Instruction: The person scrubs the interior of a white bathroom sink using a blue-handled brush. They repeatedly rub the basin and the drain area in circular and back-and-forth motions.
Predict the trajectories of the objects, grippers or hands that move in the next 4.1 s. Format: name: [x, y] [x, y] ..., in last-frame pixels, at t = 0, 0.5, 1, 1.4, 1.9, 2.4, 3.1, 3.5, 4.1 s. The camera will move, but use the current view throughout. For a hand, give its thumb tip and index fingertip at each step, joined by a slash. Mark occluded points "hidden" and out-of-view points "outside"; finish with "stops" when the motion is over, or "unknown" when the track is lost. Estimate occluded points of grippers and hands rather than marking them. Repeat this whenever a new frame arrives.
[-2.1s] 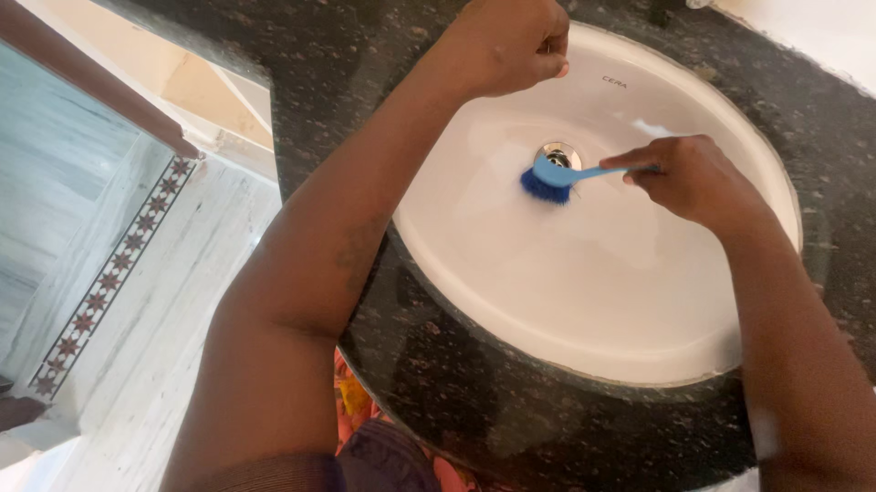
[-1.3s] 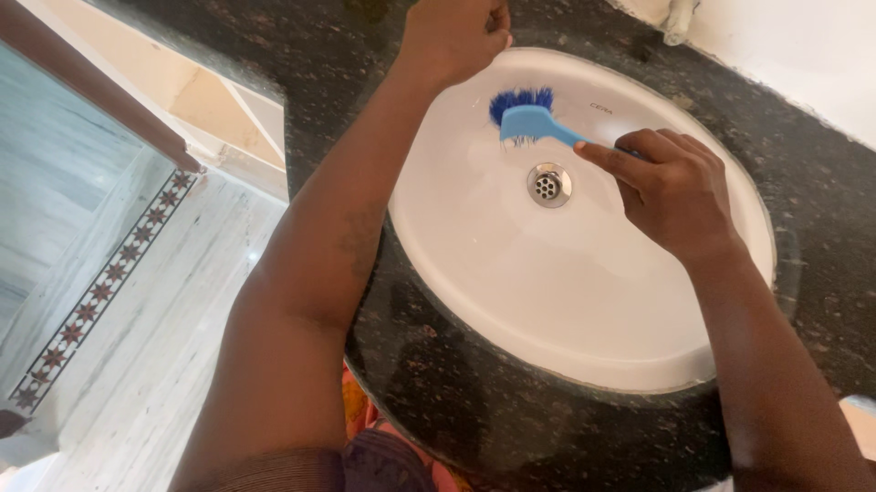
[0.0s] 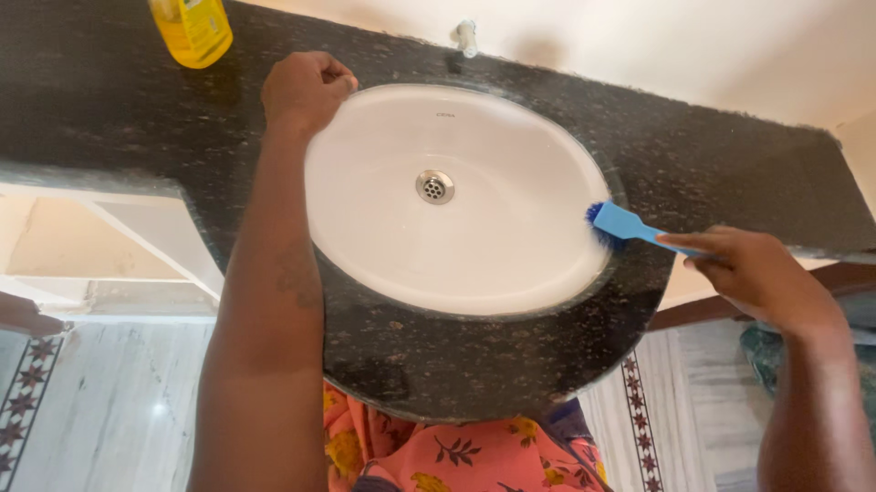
blue scrub brush: [639, 230] [533, 292] [449, 273] [366, 137] [496, 107] [372, 169] [436, 207] [459, 178] [417, 166]
left hand: [351, 83]/[345, 83] [349, 83]/[343, 82] [362, 74]/[357, 83] [341, 59]/[337, 74] [337, 69]/[330, 72] [339, 73]/[334, 82] [349, 85]/[344, 94] [342, 91]/[338, 93] [343, 91]/[337, 88]
right hand: [690, 266]/[664, 238] [592, 319]/[564, 290] [504, 275]/[476, 259] [419, 137]/[400, 124] [539, 125]/[532, 110] [424, 173]/[403, 162] [469, 197]/[451, 196] [488, 179]/[469, 178] [441, 181]/[424, 169]

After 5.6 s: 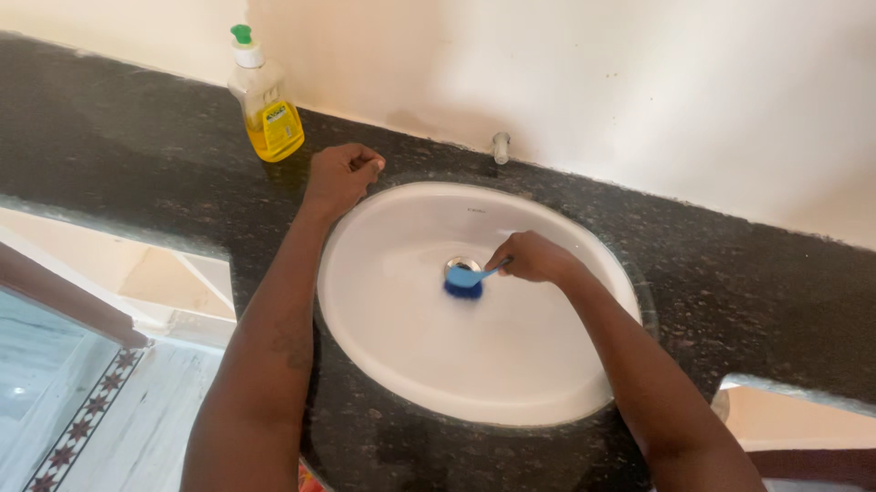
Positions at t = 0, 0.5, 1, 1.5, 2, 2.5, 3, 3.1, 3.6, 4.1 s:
blue scrub brush: [476, 276] [490, 270] [475, 279] [429, 260] [498, 296] [480, 278] [519, 250] [534, 259] [498, 349] [523, 344]
left hand: [380, 163]/[379, 162] [378, 161]/[376, 161] [378, 161]/[378, 161] [390, 170]/[386, 169] [392, 166]/[389, 165] [394, 172]/[389, 171] [385, 146]/[384, 151] [383, 152]/[381, 154] [390, 155]/[386, 155] [389, 162]/[385, 161]
right hand: [505, 272]/[494, 267] [512, 266]/[499, 263] [505, 270]/[493, 267] [459, 272]/[441, 261] [528, 288]/[520, 285] [514, 268]/[504, 263] [544, 256]/[531, 245] [563, 264]/[546, 255] [542, 351]/[523, 340] [565, 351]/[548, 340]

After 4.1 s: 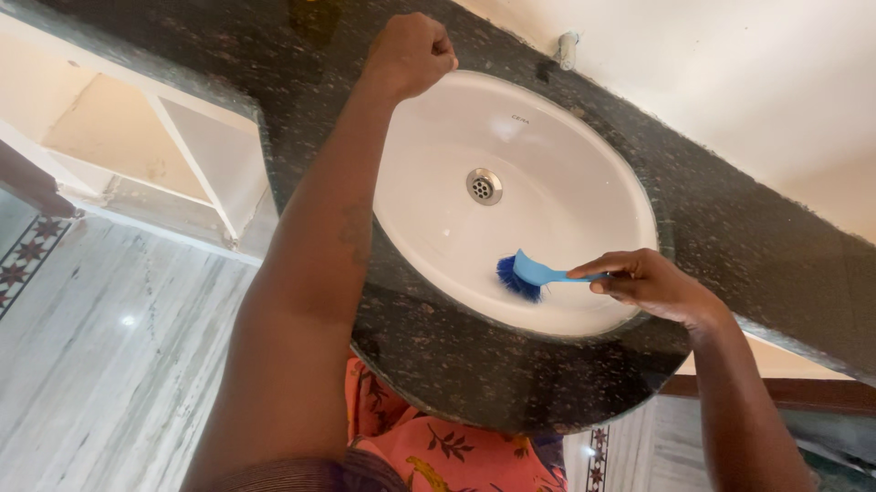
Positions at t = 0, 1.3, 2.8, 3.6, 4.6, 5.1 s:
blue scrub brush: [550, 275] [528, 229] [500, 201] [481, 176] [510, 210] [518, 198]
left hand: [450, 62]/[444, 60] [459, 77]/[442, 75] [451, 81]/[446, 80] [444, 82]/[440, 75] [443, 90]/[439, 84] [442, 89]/[438, 84]
right hand: [593, 284]/[575, 273] [557, 239]/[544, 224] [536, 226]/[522, 203] [523, 205]/[498, 183] [549, 221]/[532, 206] [548, 212]/[535, 196]

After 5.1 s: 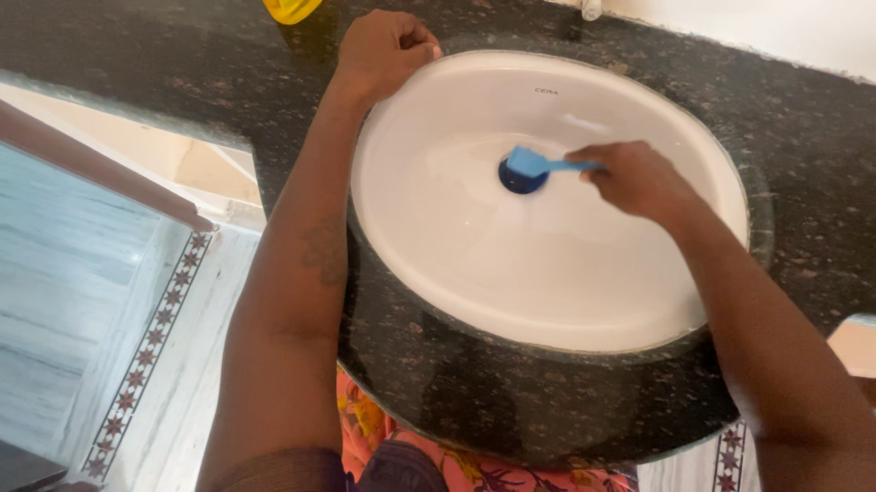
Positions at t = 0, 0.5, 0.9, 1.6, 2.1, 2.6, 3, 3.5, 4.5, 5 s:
blue scrub brush: [547, 165] [553, 168] [536, 176] [544, 151] [548, 147] [550, 131] [557, 123] [569, 97] [556, 88] [553, 97]
left hand: [431, 55]/[428, 50] [433, 52]/[429, 48] [437, 55]/[432, 48] [438, 56]/[433, 50] [452, 63]/[450, 55] [509, 127]/[532, 110] [510, 138]/[536, 110] [520, 98]/[514, 97] [520, 83]/[507, 54] [489, 88]/[492, 78]
right hand: [587, 178]/[572, 159] [598, 175]/[578, 158] [598, 176]/[582, 161] [605, 167]/[592, 157] [607, 157]/[592, 149] [603, 145]/[586, 140] [605, 140]/[585, 135] [613, 123]/[595, 119] [604, 129]/[600, 99] [606, 133]/[598, 109]

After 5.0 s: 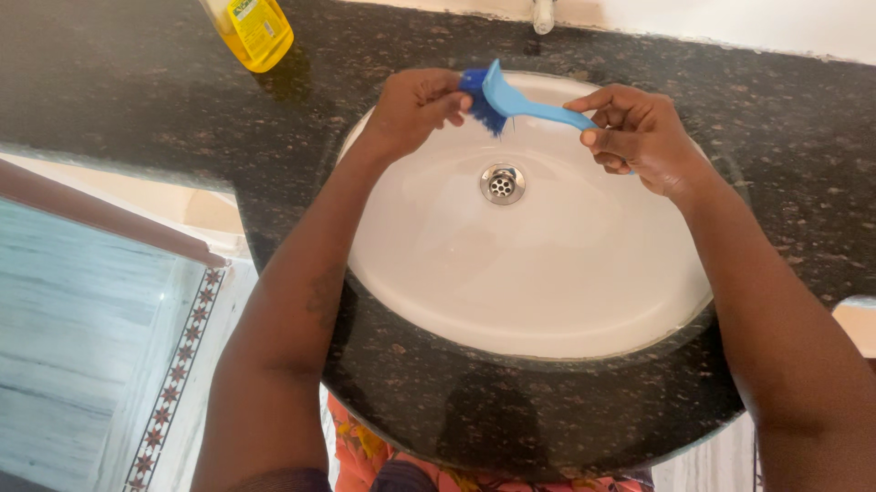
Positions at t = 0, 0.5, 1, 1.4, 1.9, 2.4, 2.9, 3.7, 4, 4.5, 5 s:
blue scrub brush: [526, 108] [538, 175] [524, 193] [538, 162] [550, 181] [549, 190] [515, 184] [523, 181] [522, 167] [489, 161] [523, 159]
left hand: [465, 103]/[468, 93] [449, 168]/[433, 157] [466, 97]/[443, 96] [452, 83]/[438, 78] [454, 85]/[442, 82] [455, 86]/[441, 83] [458, 89]/[444, 86] [456, 95]/[444, 92] [457, 98]/[445, 92] [457, 106]/[447, 99] [458, 115]/[447, 104]
right hand: [578, 139]/[569, 117] [570, 198]/[553, 177] [562, 203]/[548, 180] [586, 178]/[574, 160] [607, 178]/[597, 181] [596, 200]/[587, 202] [572, 194]/[546, 176] [579, 192]/[551, 179] [566, 196]/[542, 180] [525, 195]/[502, 165] [563, 181]/[534, 150]

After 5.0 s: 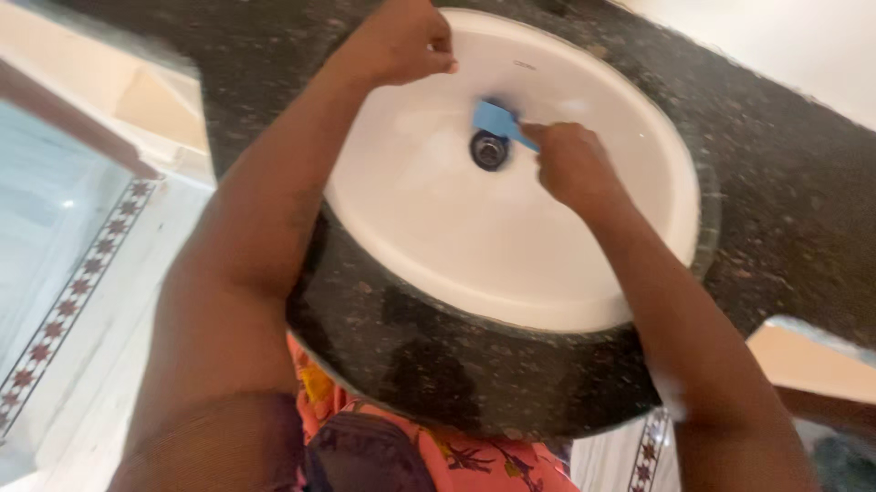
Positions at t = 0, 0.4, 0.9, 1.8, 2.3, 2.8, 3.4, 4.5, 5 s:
blue scrub brush: [512, 130] [535, 168] [534, 158] [529, 161] [531, 160] [512, 146] [506, 166] [492, 181] [478, 178]
left hand: [451, 70]/[441, 56] [404, 128]/[414, 117] [388, 145]/[388, 153] [391, 126]/[394, 137] [394, 121]/[400, 131] [434, 56]/[416, 39] [443, 8]/[432, 11] [407, 59]/outside [423, 67]/[471, 13]
right hand: [548, 159]/[524, 122] [585, 184]/[567, 167] [578, 173]/[560, 155] [570, 178]/[555, 157] [572, 178]/[557, 157] [550, 169]/[537, 138] [552, 186]/[543, 160] [548, 194]/[508, 173] [531, 192]/[498, 171]

